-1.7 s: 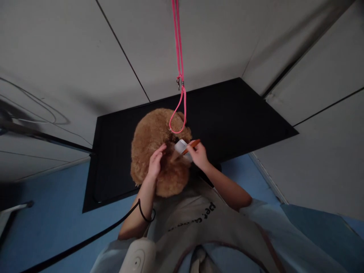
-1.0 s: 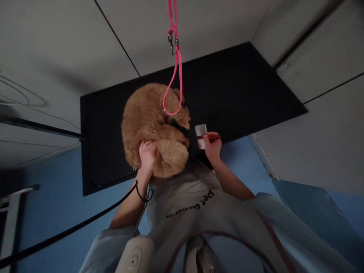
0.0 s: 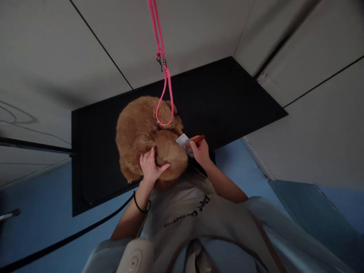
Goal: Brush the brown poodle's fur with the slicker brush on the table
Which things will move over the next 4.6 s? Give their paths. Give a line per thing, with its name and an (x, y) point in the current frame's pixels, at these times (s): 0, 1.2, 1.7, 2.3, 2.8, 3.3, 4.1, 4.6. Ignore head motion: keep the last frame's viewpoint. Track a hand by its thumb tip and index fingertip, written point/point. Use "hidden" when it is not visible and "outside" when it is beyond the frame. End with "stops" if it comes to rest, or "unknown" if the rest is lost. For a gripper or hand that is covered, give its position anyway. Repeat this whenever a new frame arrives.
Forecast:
slicker brush with orange handle: (187, 144) (170, 154) (184, 141) (187, 134) (176, 146) (210, 127) (167, 150) (168, 134)
brown poodle: (148, 140) (147, 139) (149, 139) (153, 140) (149, 140) (152, 142) (148, 151) (144, 148)
left hand: (169, 164)/(152, 148) (173, 163)/(150, 149) (175, 163)/(159, 148) (170, 164)/(170, 163) (169, 165)/(170, 164) (168, 153)/(167, 152) (171, 184)/(170, 190) (158, 190)/(162, 194)
right hand: (191, 143)/(191, 141) (174, 140)/(175, 140) (183, 135)/(184, 135) (185, 130)/(186, 130) (177, 134)/(178, 133) (205, 128)/(207, 127) (165, 144)/(166, 143) (163, 143)/(164, 142)

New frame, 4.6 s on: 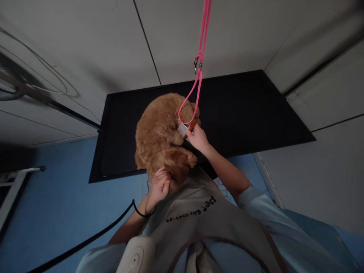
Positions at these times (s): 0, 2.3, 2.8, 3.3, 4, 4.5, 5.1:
slicker brush with orange handle: (187, 130) (185, 144) (188, 144) (176, 162) (188, 145) (176, 147) (164, 126)
left hand: (168, 178)/(170, 183) (162, 161)/(157, 166) (163, 162)/(160, 161) (163, 162)/(161, 165) (165, 163)/(164, 166) unknown
right hand: (181, 138)/(182, 137) (185, 151)/(187, 150) (185, 149)/(188, 149) (183, 153)/(185, 154) (186, 149)/(186, 148) (177, 141)/(178, 141) (162, 128)/(162, 127)

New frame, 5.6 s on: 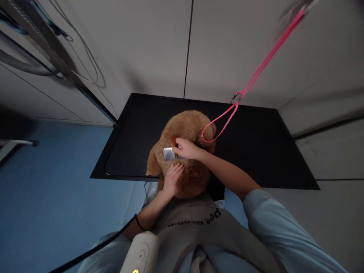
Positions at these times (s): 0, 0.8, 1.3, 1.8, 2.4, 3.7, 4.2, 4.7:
slicker brush with orange handle: (173, 152) (189, 119) (177, 182) (172, 149) (179, 178) (192, 180) (192, 192) hidden
brown poodle: (183, 153) (182, 151) (187, 144) (188, 142) (187, 143) (189, 145) stops
left hand: (181, 175)/(186, 169) (165, 148)/(164, 140) (180, 128)/(178, 126) (185, 129)/(178, 128) (188, 124)/(182, 126) (188, 132)/(183, 137) (186, 130)/(181, 135) (184, 130)/(180, 136)
right hand: (176, 142)/(177, 141) (187, 120)/(189, 120) (170, 172)/(177, 172) (162, 180)/(166, 178) (172, 192)/(176, 190) (182, 198)/(185, 194) (181, 208)/(185, 206) unknown

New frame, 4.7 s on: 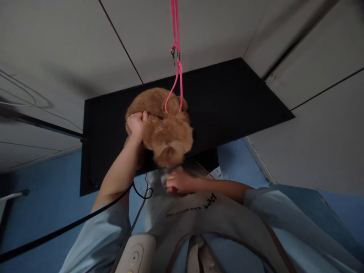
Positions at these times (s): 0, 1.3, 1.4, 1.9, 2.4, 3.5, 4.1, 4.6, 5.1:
slicker brush with orange handle: hidden (197, 152) (199, 127) (181, 30) (157, 81) (175, 54) (157, 86) (164, 47) (168, 65)
brown poodle: (161, 125) (154, 88) (153, 80) (158, 73) (169, 62) (185, 78) (173, 76) (174, 77) (178, 80)
left hand: (146, 112)/(145, 120) (153, 103)/(165, 97) (143, 95)/(156, 91) (131, 30)/(113, 1) outside outside outside outside outside

